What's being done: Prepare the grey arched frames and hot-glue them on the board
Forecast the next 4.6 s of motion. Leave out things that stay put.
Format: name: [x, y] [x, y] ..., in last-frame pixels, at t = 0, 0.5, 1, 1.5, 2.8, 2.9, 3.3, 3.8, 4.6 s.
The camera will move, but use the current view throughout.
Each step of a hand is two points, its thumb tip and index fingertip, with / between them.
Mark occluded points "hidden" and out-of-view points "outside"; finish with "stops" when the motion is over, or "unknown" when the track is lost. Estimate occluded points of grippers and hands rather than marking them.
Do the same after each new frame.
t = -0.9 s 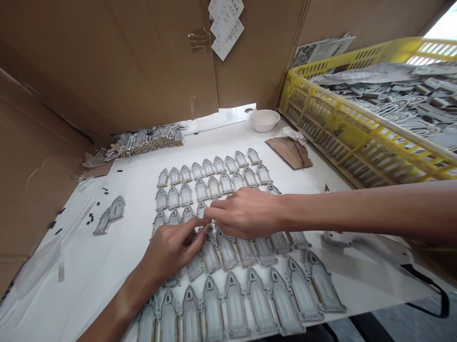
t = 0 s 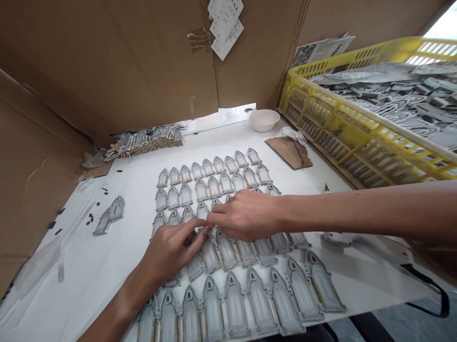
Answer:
left hand: [203, 230]/[207, 228] [203, 230]/[206, 229] [204, 230]/[207, 228] [201, 229]/[204, 226] [198, 235]/[202, 232] [198, 234]/[201, 232] [195, 229]/[198, 227] [191, 226]/[195, 224] [186, 224]/[191, 223]
right hand: [222, 224]/[208, 224] [222, 224]/[210, 224] [221, 222]/[210, 223] [218, 218]/[210, 219] [211, 229]/[214, 234] [211, 228]/[211, 231] [221, 214]/[208, 218] [219, 183]/[216, 184] [219, 159]/[219, 160]

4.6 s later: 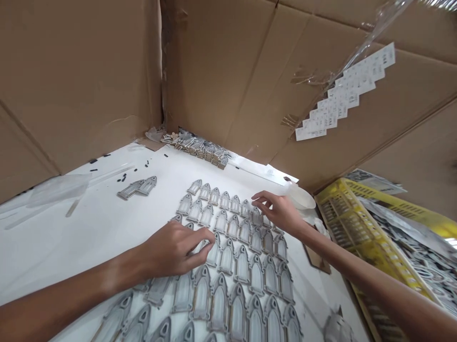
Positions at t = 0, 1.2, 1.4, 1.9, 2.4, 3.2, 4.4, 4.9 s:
left hand: [206, 243]/[211, 246] [207, 245]/[212, 248] [207, 245]/[212, 248] [205, 245]/[211, 248] [200, 213]/[203, 218] [208, 213]/[212, 203] [204, 218]/[213, 210] [202, 213]/[210, 208]
right hand: [255, 203]/[253, 202] [252, 205]/[249, 205] [252, 206]/[248, 205] [253, 208]/[247, 205] [254, 213]/[244, 210] [247, 212]/[236, 205] [230, 195]/[228, 193] [238, 198]/[235, 197]

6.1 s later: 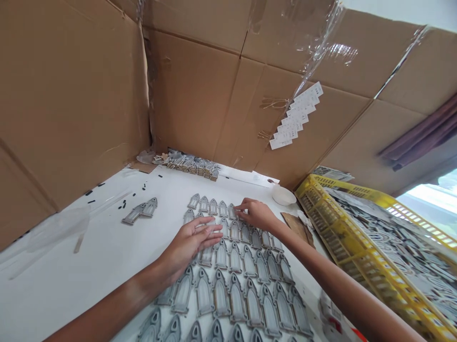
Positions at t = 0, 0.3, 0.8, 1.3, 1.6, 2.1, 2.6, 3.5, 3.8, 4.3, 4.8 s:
left hand: [212, 225]/[214, 220] [213, 226]/[214, 221] [213, 225]/[214, 220] [213, 223]/[211, 221] [206, 239]/[205, 219] [207, 235]/[206, 217] [205, 229]/[206, 216] [206, 220]/[213, 223] [205, 227]/[207, 222] [211, 234]/[214, 224] [208, 226]/[214, 224]
right hand: [237, 212]/[232, 211] [236, 215]/[232, 213] [232, 209]/[228, 210] [210, 216]/[214, 217] [221, 203]/[222, 202] [224, 205]/[222, 204] [223, 207]/[221, 203] [203, 210]/[205, 213] [215, 199]/[218, 202] [213, 202]/[212, 203] [213, 205]/[212, 204]

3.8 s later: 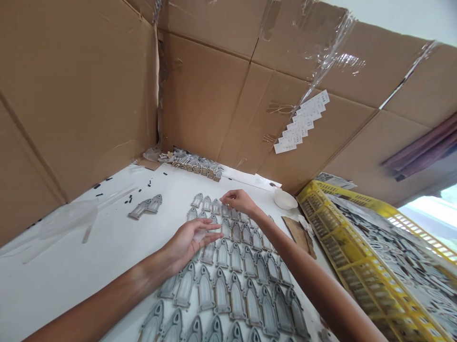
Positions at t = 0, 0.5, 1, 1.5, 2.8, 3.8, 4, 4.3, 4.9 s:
right hand: [219, 199]/[221, 202] [216, 202]/[215, 202] [216, 204]/[215, 203] [216, 206]/[215, 203] [209, 197]/[206, 199] [200, 217]/[202, 215] [201, 200]/[203, 201] [200, 196]/[198, 196] [200, 197]/[198, 197]

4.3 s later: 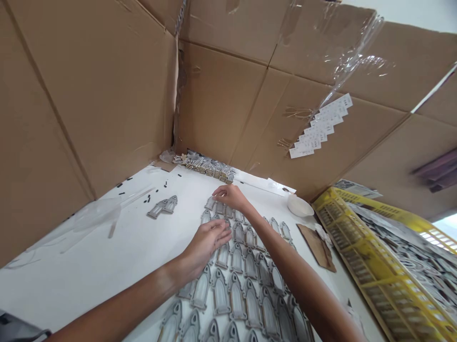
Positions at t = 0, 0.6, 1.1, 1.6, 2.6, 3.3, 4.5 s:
left hand: [225, 224]/[226, 221] [229, 226]/[230, 225] [229, 226]/[230, 225] [225, 227]/[228, 225] [208, 211]/[222, 217] [209, 209]/[222, 214] [203, 195]/[202, 193]
right hand: [213, 198]/[212, 197] [213, 199]/[211, 199] [213, 202]/[212, 202] [213, 204]/[212, 203] [217, 239]/[209, 233] [275, 197]/[274, 196] [371, 257]/[355, 244]

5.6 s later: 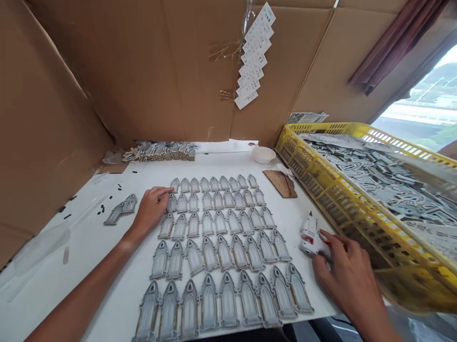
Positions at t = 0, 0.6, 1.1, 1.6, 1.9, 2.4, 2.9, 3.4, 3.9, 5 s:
white hot glue gun with red trigger: [313, 240] [313, 240] [313, 240] [313, 240] [313, 240] [313, 240] [313, 240] [313, 240] [313, 240] [394, 294]
left hand: [167, 193]/[175, 192] [169, 193]/[177, 190] [218, 238]/[225, 224] [226, 238]/[231, 218] [232, 239]/[235, 220] [172, 205]/[171, 198] [169, 207]/[172, 202] [169, 208]/[172, 201] [167, 207]/[170, 200] outside/[297, 333]
right hand: [318, 248]/[317, 231] [320, 250]/[327, 238] [323, 251]/[326, 238] [322, 250]/[325, 238] [323, 249]/[324, 238] [324, 251]/[323, 239] [324, 250]/[322, 238] [325, 250]/[323, 238] [326, 251]/[324, 238] [383, 310]/[360, 313]

